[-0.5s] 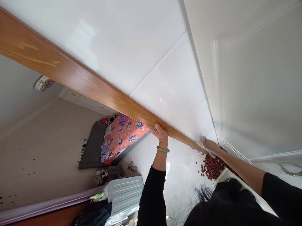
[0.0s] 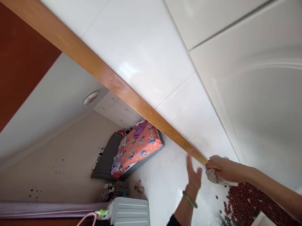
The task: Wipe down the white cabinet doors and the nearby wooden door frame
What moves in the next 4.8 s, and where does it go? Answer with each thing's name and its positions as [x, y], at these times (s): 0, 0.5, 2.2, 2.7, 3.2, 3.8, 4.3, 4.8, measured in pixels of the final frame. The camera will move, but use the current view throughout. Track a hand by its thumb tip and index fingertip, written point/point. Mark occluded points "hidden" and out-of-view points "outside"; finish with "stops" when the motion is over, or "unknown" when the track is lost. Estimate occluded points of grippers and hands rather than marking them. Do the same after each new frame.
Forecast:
light grey cleaning cloth: [214, 164] [204, 167] hidden [207, 121] [212, 117] [202, 134] [191, 139] [205, 154]

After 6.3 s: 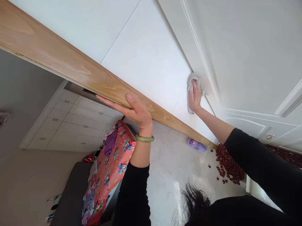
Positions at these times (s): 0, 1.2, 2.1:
light grey cleaning cloth: [194, 89] hidden [203, 118]
left hand: [125, 90]/[95, 91] [133, 96]/[102, 88] [170, 117]/[167, 108]

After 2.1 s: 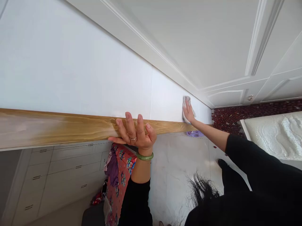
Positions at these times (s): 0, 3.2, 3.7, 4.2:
light grey cleaning cloth: [187, 108] [215, 136] hidden hidden
left hand: [146, 125]/[139, 116] [153, 116]/[145, 112] unknown
right hand: [181, 106]/[183, 99] [209, 132]/[207, 127] unknown

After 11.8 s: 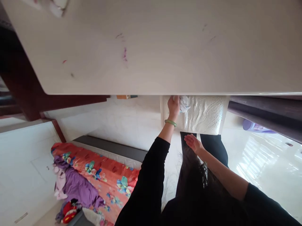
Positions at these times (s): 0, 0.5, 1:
light grey cleaning cloth: [184, 104] [171, 150] [131, 202]
left hand: [175, 92]/[178, 97] [160, 151]/[166, 148] outside/[140, 206]
right hand: [189, 129]/[187, 134] [171, 147]/[173, 139] unknown

